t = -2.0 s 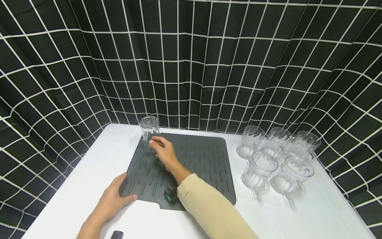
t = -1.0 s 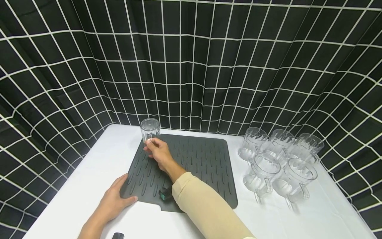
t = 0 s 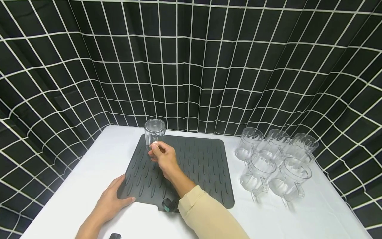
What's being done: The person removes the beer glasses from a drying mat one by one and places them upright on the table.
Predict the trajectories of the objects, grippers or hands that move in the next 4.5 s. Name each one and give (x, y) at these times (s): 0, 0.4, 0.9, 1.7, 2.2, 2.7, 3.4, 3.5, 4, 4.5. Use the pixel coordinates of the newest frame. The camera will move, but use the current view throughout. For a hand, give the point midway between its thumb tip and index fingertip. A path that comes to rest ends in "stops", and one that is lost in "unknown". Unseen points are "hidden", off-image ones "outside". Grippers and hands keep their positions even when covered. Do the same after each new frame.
clear beer glass with handle: (155, 135) (160, 137) (171, 144) (190, 156) (208, 157) (219, 155) (217, 164) (217, 165) (216, 167) (212, 167)
right hand: (154, 146) (160, 150) (170, 159) (190, 176) (206, 177) (219, 176) (217, 185) (216, 186) (212, 189) (208, 191)

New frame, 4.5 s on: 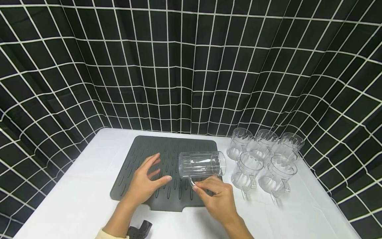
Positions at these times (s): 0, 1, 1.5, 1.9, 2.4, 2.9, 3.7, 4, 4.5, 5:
clear beer glass with handle: (202, 165) (191, 171) (187, 164) (188, 163) (190, 165) (188, 169) (202, 164) (217, 156) (248, 144) (280, 144)
left hand: (168, 165) (178, 171) (175, 168) (176, 169) (181, 175) (184, 180) (172, 174) (152, 170) (129, 167) (124, 173)
right hand: (198, 187) (189, 194) (207, 176) (202, 179) (201, 180) (197, 185) (209, 182) (223, 174) (256, 162) (288, 160)

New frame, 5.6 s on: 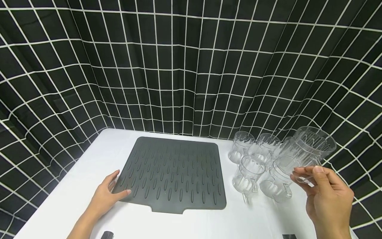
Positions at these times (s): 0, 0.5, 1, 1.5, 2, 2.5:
clear beer glass with handle: (304, 151) (331, 158) (332, 168) (315, 182) (311, 184) (311, 185)
right hand: (315, 168) (340, 172) (343, 185) (329, 194) (325, 196) (325, 198)

